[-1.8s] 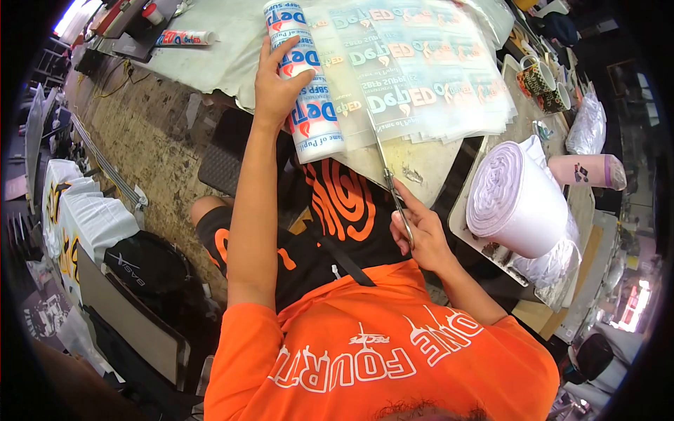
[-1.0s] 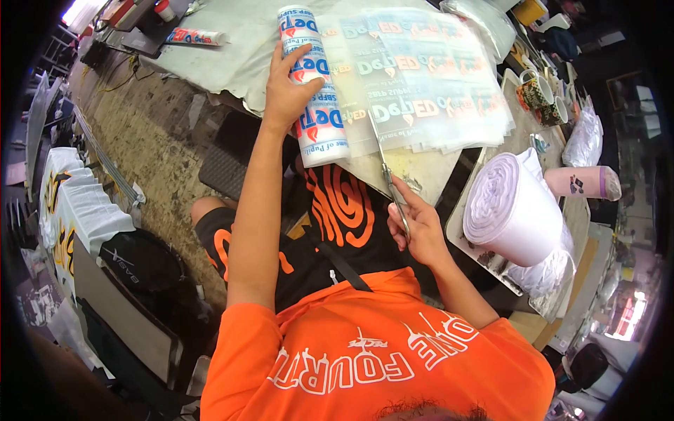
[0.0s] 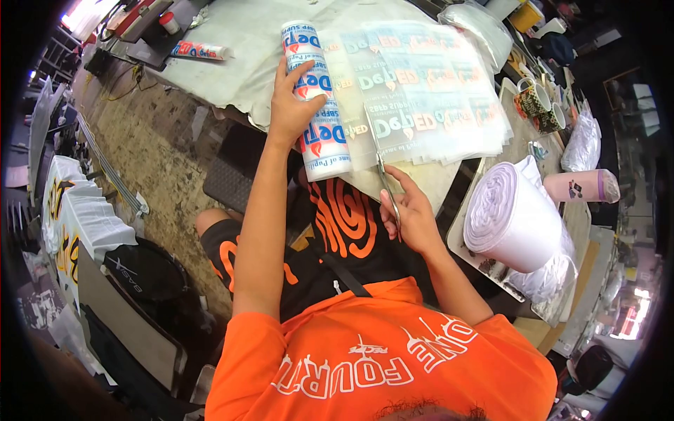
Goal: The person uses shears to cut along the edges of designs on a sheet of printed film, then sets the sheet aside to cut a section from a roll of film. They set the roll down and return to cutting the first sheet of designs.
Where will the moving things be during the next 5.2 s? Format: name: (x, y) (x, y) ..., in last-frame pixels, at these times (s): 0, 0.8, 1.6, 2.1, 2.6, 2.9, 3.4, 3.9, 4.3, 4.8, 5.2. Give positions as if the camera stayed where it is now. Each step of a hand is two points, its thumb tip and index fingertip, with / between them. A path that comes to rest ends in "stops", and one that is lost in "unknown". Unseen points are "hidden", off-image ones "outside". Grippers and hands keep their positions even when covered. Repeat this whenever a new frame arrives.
metal shears: (380, 163) (376, 148) (372, 129) (369, 116) (366, 106) (362, 103) (359, 88) (355, 78) (351, 67) (357, 46) (435, 32)
roll of printed film: (315, 101) (316, 100) (315, 100) (315, 99) (315, 99) (315, 99) (315, 98) (312, 96) (312, 95) (313, 94) (328, 92)
right hand: (379, 190)/(382, 168) (371, 164)/(376, 148) (371, 146)/(375, 132) (365, 131)/(369, 120) (360, 118)/(366, 107) (356, 116)/(361, 104) (353, 99)/(358, 91) (350, 86)/(353, 78) (347, 74)/(351, 67) (350, 58)/(357, 47) (416, 53)/(434, 37)

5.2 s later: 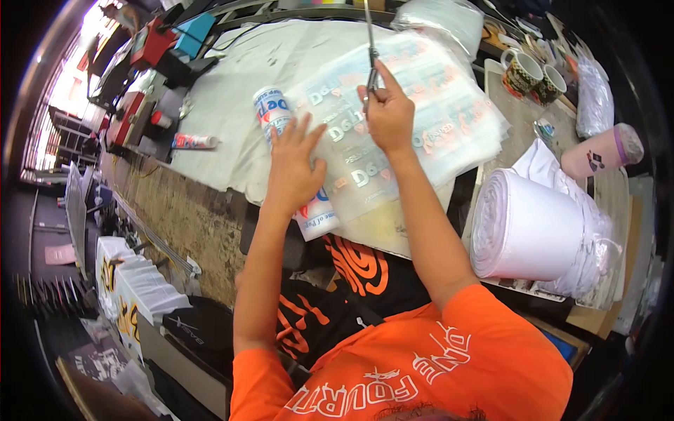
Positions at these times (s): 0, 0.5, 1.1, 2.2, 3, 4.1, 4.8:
metal shears: (373, 57) (376, 53) (386, 54) (320, 96) (345, 63) (322, 98) (329, 78)
roll of printed film: (293, 163) (324, 147) (313, 152) (260, 172) (197, 145) (236, 185) (241, 173)
left hand: (315, 155)/(318, 120) (396, 148)/(399, 120) (366, 125)/(350, 88) (264, 158)/(236, 142) (236, 156)/(216, 139) (233, 192)/(240, 165) (231, 162)/(240, 149)
right hand: (361, 90)/(375, 62) (372, 90)/(381, 57) (371, 85)/(373, 64) (323, 130)/(315, 125) (336, 98)/(335, 88) (325, 126)/(318, 123) (327, 124)/(329, 100)

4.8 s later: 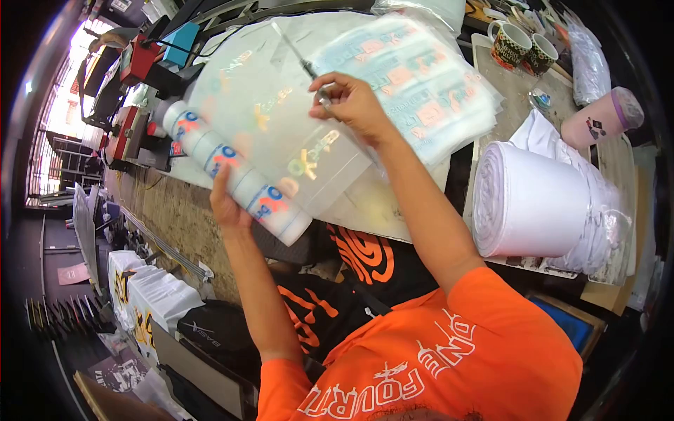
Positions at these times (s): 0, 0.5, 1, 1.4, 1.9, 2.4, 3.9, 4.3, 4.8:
metal shears: (307, 68) (382, 47) (381, 106) (407, 255) (379, 221) (376, 216) (369, 209) (359, 199) (351, 187)
roll of printed film: (234, 172) (306, 146) (267, 168) (273, 168) (284, 160) (289, 156) stops
left hand: (223, 162)/(231, 149) (302, 134)/(273, 124) (276, 162)/(253, 139) (278, 157)/(256, 137) (292, 150)/(268, 129) (303, 148)/(277, 126) stops
right hand: (311, 114)/(311, 90) (388, 82)/(381, 73) (366, 147)/(370, 99) (416, 298)/(417, 248) (394, 250)/(387, 218) (390, 243)/(385, 214) (375, 239)/(375, 211) (362, 225)/(364, 199) (352, 211)/(358, 186)

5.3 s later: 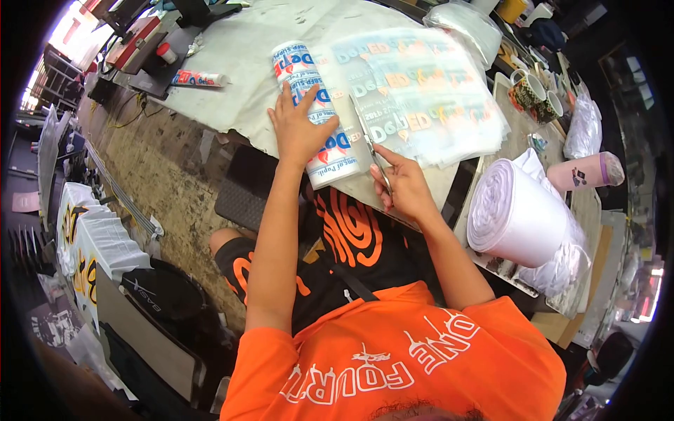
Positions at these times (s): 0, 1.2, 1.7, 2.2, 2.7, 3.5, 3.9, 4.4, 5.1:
metal shears: (370, 143) (352, 103) (345, 89) (337, 73) (370, 50) (411, 32) (386, 32) (366, 53) (384, 59)
roll of printed film: (315, 114) (313, 113) (313, 113) (314, 112) (315, 111) (353, 96) (338, 103) (297, 116) (287, 116)
right hand: (374, 166)/(372, 146) (352, 118)/(354, 105) (345, 100)/(344, 91) (337, 80)/(337, 76) (363, 68)/(368, 52) (400, 63)/(413, 38) (379, 69)/(387, 41) (362, 81)/(356, 79) (369, 82)/(364, 78)

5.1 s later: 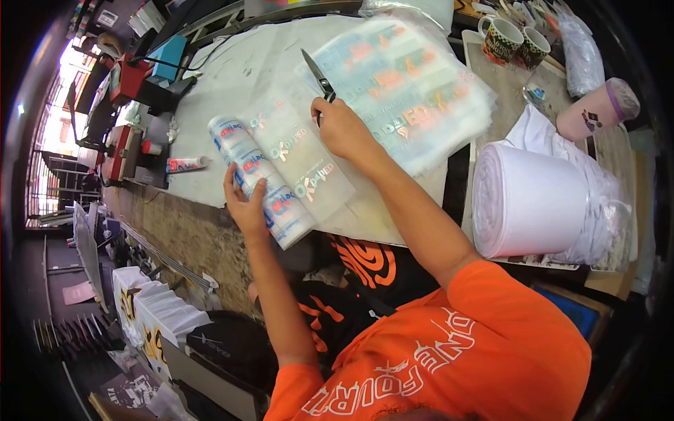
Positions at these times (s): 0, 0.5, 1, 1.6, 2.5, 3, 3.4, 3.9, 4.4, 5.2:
metal shears: (324, 85) (300, 96) (349, 53) (394, 25) (392, 250) (368, 231) stops
roll of printed film: (260, 181) (260, 181) (270, 171) (261, 170) (281, 166) (280, 168) (282, 168) stops
left hand: (265, 177)/(236, 161) (261, 178)/(241, 160) (249, 174)/(246, 165) (259, 171)/(229, 165) (282, 173)/(251, 155) (280, 174)/(267, 152) (286, 178)/(271, 154) stops
right hand: (320, 116)/(314, 113) (307, 129)/(299, 127) (353, 86)/(343, 81) (385, 62)/(377, 51) (406, 286)/(403, 246) (382, 260)/(376, 226) (381, 260)/(376, 228) (378, 262)/(375, 230) stops

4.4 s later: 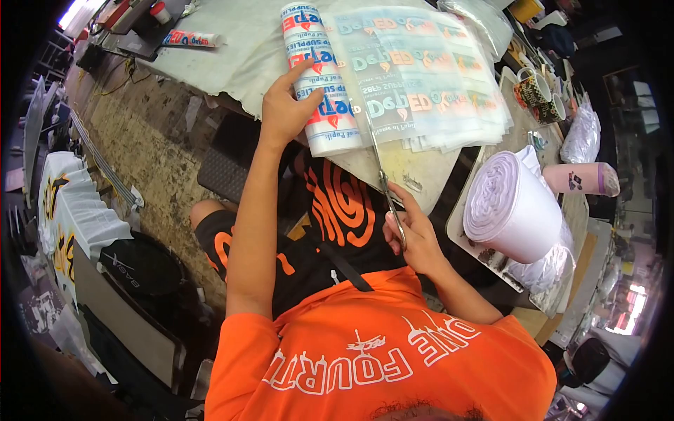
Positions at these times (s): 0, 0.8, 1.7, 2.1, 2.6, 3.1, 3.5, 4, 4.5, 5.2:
metal shears: (382, 177) (382, 174) (374, 153) (372, 138) (365, 115) (358, 90) (352, 71) (346, 40) (379, 29) (366, 31)
left hand: (318, 90)/(312, 60) (312, 93)/(307, 62) (313, 95)/(306, 66) (312, 95)/(306, 66) (307, 95)/(305, 64) (308, 94)/(305, 62) (308, 95)/(304, 64) (310, 97)/(308, 65) (321, 93)/(315, 62) (303, 99)/(332, 79)
right hand: (387, 212)/(387, 184) (385, 207)/(386, 180) (372, 178)/(377, 155) (367, 161)/(373, 137) (362, 138)/(367, 119) (353, 109)/(361, 96) (349, 81)/(354, 73) (345, 48)/(345, 38) (372, 47)/(383, 31) (363, 60)/(359, 51)

